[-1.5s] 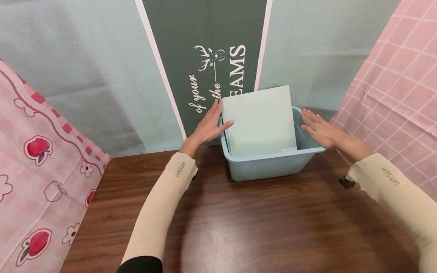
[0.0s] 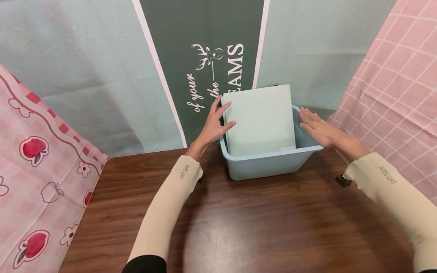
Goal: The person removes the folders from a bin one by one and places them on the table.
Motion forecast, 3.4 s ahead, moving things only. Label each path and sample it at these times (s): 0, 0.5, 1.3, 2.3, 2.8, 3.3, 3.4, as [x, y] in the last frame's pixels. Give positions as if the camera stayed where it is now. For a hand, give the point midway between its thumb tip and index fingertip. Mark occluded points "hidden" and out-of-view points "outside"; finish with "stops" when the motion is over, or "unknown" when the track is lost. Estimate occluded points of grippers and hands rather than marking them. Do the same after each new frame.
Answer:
light green folder: [259, 124] [260, 124] [262, 123] [262, 121] [256, 117] [252, 111] [250, 109]
left hand: [237, 111] [242, 114] [250, 120] [249, 119] [243, 113] [239, 109] [239, 108]

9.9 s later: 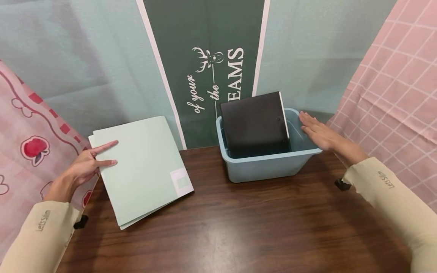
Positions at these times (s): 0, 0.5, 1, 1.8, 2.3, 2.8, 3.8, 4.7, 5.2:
light green folder: [141, 170] [139, 179] [132, 181] [125, 179] [121, 178] [120, 180] [125, 186] stops
left hand: [117, 151] [119, 159] [117, 160] [115, 160] [111, 159] [110, 161] [111, 170] [121, 158] [130, 151]

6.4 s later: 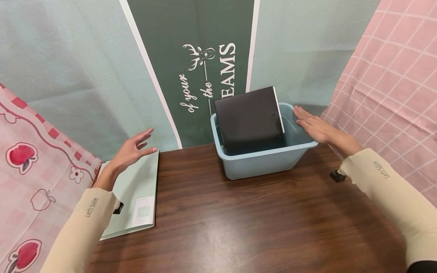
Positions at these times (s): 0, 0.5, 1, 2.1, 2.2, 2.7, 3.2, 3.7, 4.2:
left hand: [156, 140] [169, 132] [182, 124] [206, 108] [208, 108] [216, 105] [221, 104] [228, 104] [237, 106]

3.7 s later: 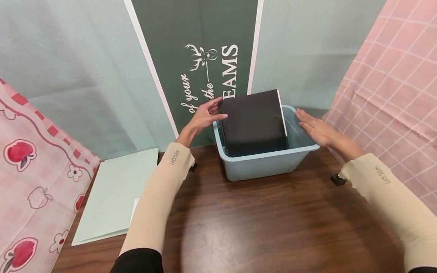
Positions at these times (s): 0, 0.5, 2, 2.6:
black folder: [255, 124] [255, 124] [256, 120] [248, 114]
left hand: [229, 105] [239, 108] [247, 114] [238, 105]

